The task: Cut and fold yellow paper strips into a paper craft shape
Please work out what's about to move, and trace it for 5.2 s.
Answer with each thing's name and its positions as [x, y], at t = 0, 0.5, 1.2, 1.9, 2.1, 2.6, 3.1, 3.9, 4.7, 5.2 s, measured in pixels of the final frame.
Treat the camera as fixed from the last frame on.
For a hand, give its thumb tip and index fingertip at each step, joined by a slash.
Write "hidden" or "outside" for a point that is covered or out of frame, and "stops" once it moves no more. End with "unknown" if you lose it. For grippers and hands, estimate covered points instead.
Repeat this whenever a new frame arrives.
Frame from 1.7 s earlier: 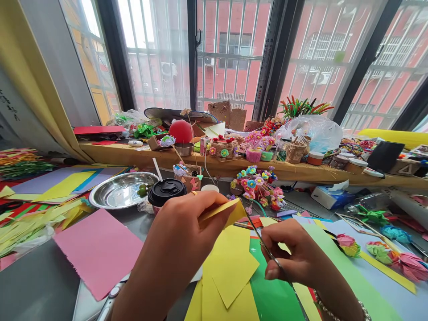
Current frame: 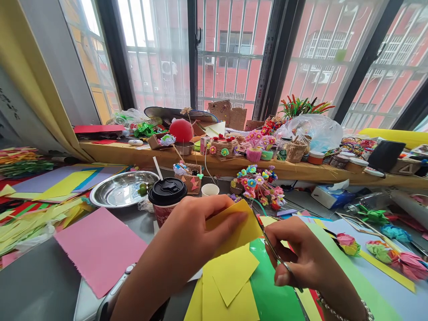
yellow paper strip: [234, 227] [234, 227] [230, 219] [234, 205] [239, 202] [250, 204] [247, 182] [228, 187] [253, 189] [244, 180]
small metal scissors: [270, 243] [269, 242] [267, 232] [285, 200] [278, 199] [281, 201] [311, 195] [288, 210] hidden hidden
left hand: [244, 212]/[234, 238] [244, 211]/[230, 237] [242, 209]/[235, 225] [242, 184]/[240, 187] [246, 182]/[244, 183] [257, 188]/[257, 190] [262, 193]/[262, 189] [262, 186]/[257, 184] [265, 189]/[277, 192] [265, 182]/[259, 208]
right hand: [276, 285]/[285, 268] [273, 283]/[287, 266] [261, 253]/[283, 255] [272, 210]/[272, 222] [262, 212]/[263, 224] [266, 212]/[262, 217] [288, 205]/[282, 210] [280, 226]/[269, 242] [263, 249]/[277, 255] [262, 252]/[263, 259]

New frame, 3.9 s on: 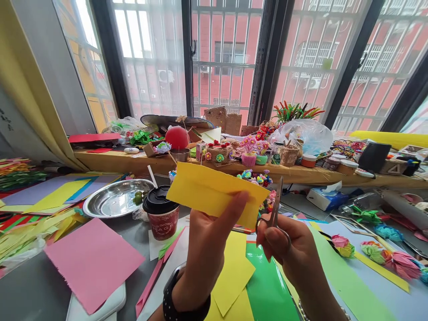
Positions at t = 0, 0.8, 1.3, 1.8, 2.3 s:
yellow paper strip: [217, 193] [242, 195] [233, 187] [255, 199] [267, 234]
small metal scissors: [275, 214] hidden hidden [250, 260] [250, 260]
left hand: [248, 192]/[245, 190] [252, 195]/[264, 197] [251, 188]/[247, 213] [267, 205]/[286, 233] [274, 231]/[272, 229]
right hand: [266, 229]/[259, 246] [258, 254]/[271, 260] [259, 257]/[259, 264] [278, 200]/[263, 206] [282, 213]/[280, 210]

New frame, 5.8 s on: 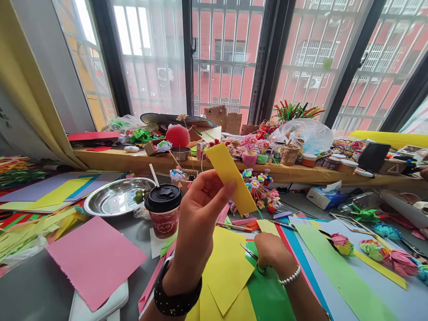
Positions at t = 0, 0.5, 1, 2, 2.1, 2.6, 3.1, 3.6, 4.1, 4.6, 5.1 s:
yellow paper strip: [231, 178] [235, 189] [242, 202] [252, 216] [252, 216] [252, 216] [251, 215] [253, 217] [255, 218] [253, 214] [238, 199]
small metal scissors: [252, 255] [259, 245] [276, 222] [269, 252] [269, 252] [269, 251] [270, 261] [271, 257] [273, 257] [271, 254] [250, 236]
left hand: [235, 185]/[228, 174] [238, 185]/[233, 178] [246, 190]/[241, 191] [256, 196]/[247, 200] [256, 196]/[247, 199] [256, 196]/[247, 200] [254, 195]/[245, 198] [253, 197]/[247, 200] [256, 198]/[251, 202] [255, 196]/[249, 200] [235, 182]/[237, 191]
right hand: [265, 265]/[258, 250] [256, 222]/[257, 228] [283, 255]/[267, 256] [277, 309]/[259, 277] [276, 309]/[260, 278] [278, 310]/[266, 280] [269, 306]/[270, 277] [274, 307]/[267, 278] [276, 304]/[267, 273] [266, 290]/[275, 273] [244, 242]/[257, 252]

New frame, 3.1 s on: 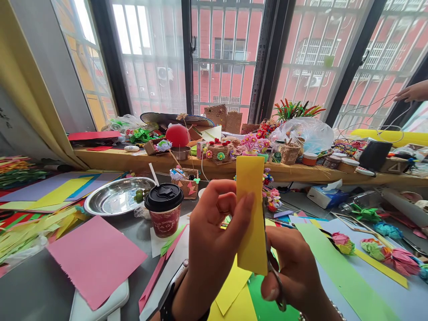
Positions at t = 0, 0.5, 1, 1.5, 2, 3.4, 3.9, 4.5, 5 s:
yellow paper strip: [251, 214] [253, 216] [255, 217] [254, 213] [238, 197] [257, 205] [258, 215] [265, 235] [261, 233]
small metal scissors: [270, 260] [272, 256] [273, 257] [272, 254] [250, 235] [242, 280] stops
left hand: [254, 194]/[245, 197] [253, 196]/[246, 199] [256, 197]/[251, 200] [255, 195]/[249, 199] [235, 180]/[237, 190] [276, 219]/[273, 209] [261, 204]/[262, 204] [267, 207]/[268, 215] [260, 197]/[259, 216]
right hand: [270, 306]/[270, 276] [275, 307]/[268, 278] [276, 304]/[268, 273] [266, 290]/[276, 273] [245, 241]/[258, 251] [255, 224]/[260, 232] [271, 213]/[270, 221] [281, 214]/[275, 206] [274, 219]/[265, 204]

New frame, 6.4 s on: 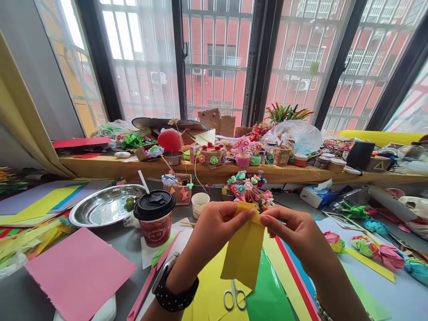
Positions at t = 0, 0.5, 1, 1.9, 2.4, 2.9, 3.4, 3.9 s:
yellow paper strip: [244, 244] [247, 236] [245, 239] [232, 243] [233, 235] [229, 233] [230, 228] [244, 180]
left hand: [255, 211]/[251, 227] [258, 217]/[259, 222] [258, 219]/[257, 228] [249, 222]/[243, 231] [248, 211]/[245, 222] [246, 213]/[238, 225] [237, 217]/[239, 221] [246, 204]/[241, 189]
right hand: [263, 215]/[260, 226] [264, 215]/[261, 222] [262, 214]/[259, 219] [255, 216]/[253, 223] [253, 210]/[255, 226] [249, 213]/[248, 221] [243, 216]/[242, 219] [260, 201]/[261, 201]

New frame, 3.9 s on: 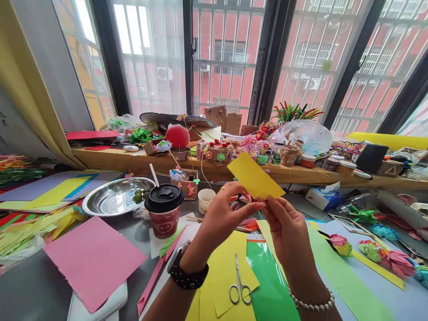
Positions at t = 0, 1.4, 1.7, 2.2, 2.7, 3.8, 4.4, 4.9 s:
yellow paper strip: [255, 177] [274, 186] [276, 183] [267, 182] [268, 184] [255, 183] [249, 180] [250, 180]
left hand: [258, 201]/[252, 185] [264, 211]/[264, 211] [268, 213]/[265, 217] [272, 218]/[273, 221] [275, 220]/[277, 230] [265, 202]/[264, 200] [262, 196]/[264, 194] [262, 198]/[267, 195]
right hand: [271, 198]/[272, 199] [273, 217]/[269, 217] [276, 213]/[272, 213] [280, 210]/[283, 190] [274, 213]/[271, 219] [273, 207]/[268, 211] [268, 209]/[263, 214] [269, 206]/[264, 213]

